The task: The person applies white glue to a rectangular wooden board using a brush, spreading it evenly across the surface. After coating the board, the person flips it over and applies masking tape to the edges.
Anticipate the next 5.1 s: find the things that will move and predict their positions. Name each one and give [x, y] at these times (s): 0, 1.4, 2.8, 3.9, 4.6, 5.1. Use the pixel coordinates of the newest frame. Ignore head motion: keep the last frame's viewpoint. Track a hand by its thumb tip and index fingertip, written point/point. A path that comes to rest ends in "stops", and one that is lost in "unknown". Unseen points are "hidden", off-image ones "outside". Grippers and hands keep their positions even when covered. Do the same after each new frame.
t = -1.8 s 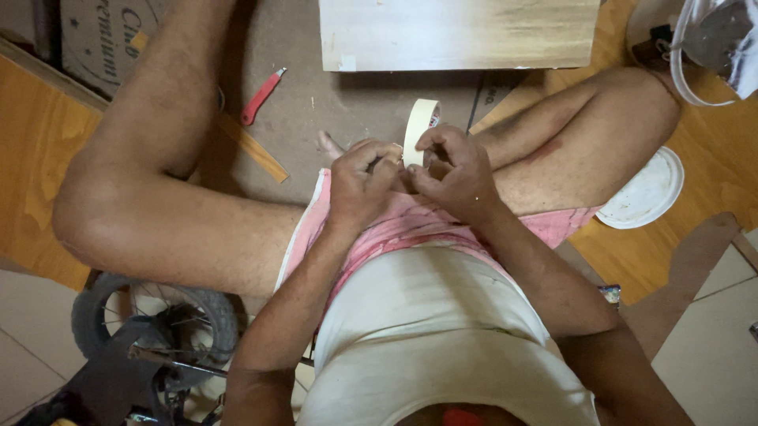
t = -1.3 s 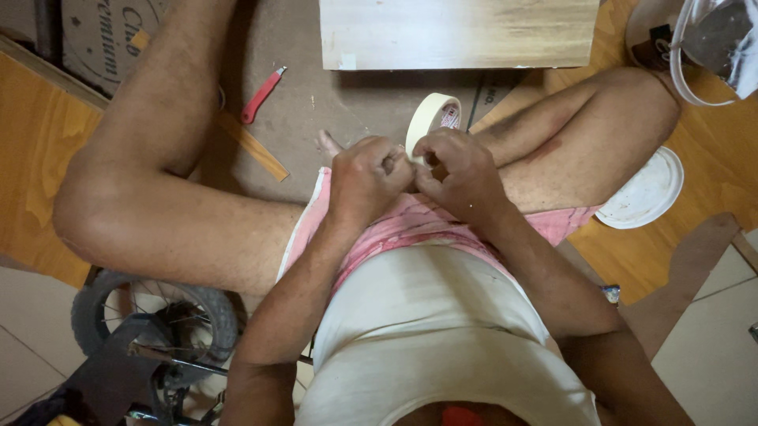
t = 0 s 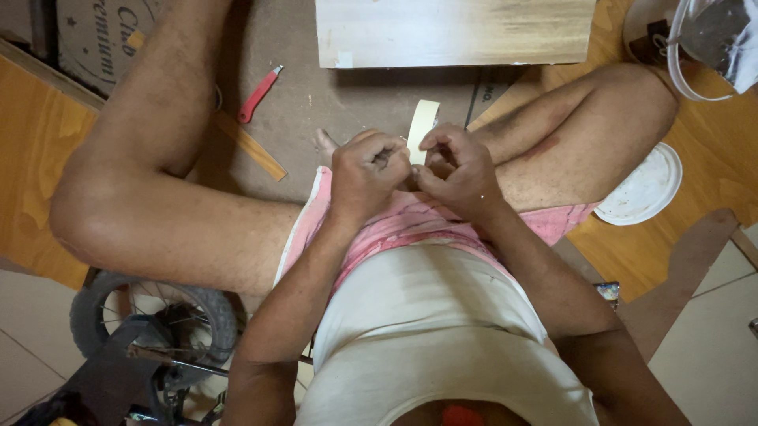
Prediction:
roll of cream masking tape: [424, 133] [428, 126] [412, 148] [393, 171] [382, 176] [354, 172]
left hand: [401, 153]/[401, 148] [401, 151]/[402, 140] [388, 124]/[402, 108] [380, 198]/[377, 173] [362, 194]/[366, 165] [340, 192]/[344, 158]
right hand: [418, 169]/[426, 149] [419, 162]/[431, 144] [426, 162]/[430, 135] [410, 200]/[405, 185] [405, 201]/[392, 187] [379, 200]/[369, 187]

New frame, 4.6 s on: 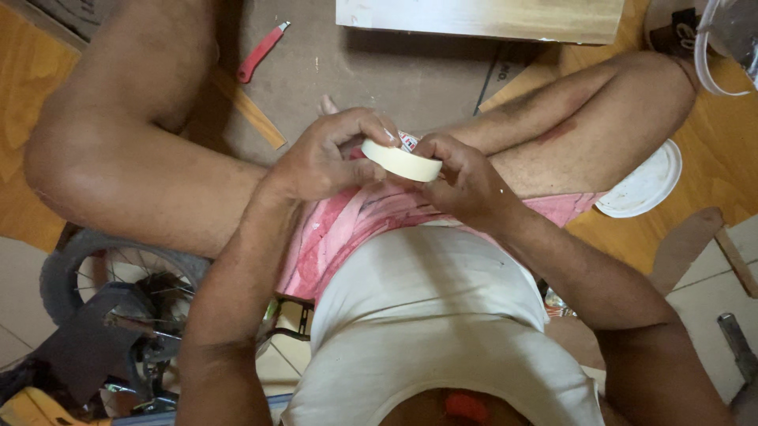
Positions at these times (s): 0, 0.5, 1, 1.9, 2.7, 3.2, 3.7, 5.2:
roll of cream masking tape: [402, 157] [375, 150] [335, 148] [320, 143] [311, 121] [322, 124] [334, 130] [454, 137]
left hand: [380, 174]/[388, 143] [359, 170]/[365, 134] [304, 159]/[310, 119] [288, 151]/[299, 110] [261, 99]/[279, 71] [281, 104]/[296, 78] [298, 106]/[316, 78] [429, 183]/[435, 155]
right hand: [422, 186]/[410, 170] [398, 182]/[388, 167] [371, 188]/[346, 169] [348, 170]/[325, 160] [362, 152]/[343, 102] [366, 147]/[354, 122] [371, 154]/[368, 139] [455, 179]/[461, 167]

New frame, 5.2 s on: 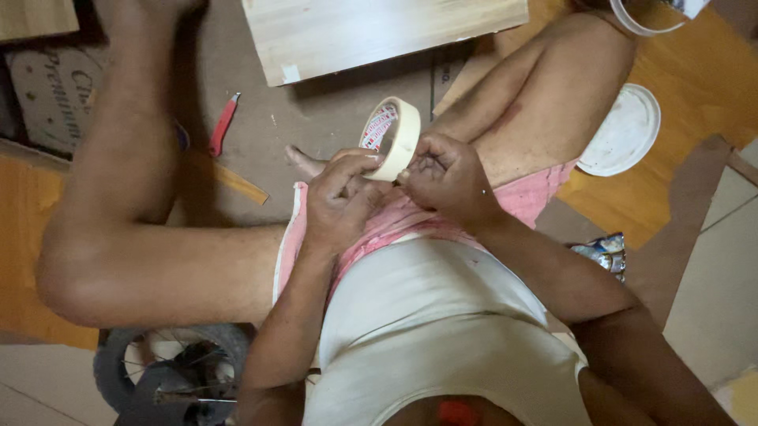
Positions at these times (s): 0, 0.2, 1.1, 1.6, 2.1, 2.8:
roll of cream masking tape: [390, 140] [388, 141] [375, 138] [374, 138] [378, 139] [383, 140]
right hand: [404, 179]/[406, 166] [401, 180]/[408, 172] [407, 157]/[410, 152] [403, 150]/[406, 145] [410, 143]/[411, 141] [423, 147]/[419, 132]

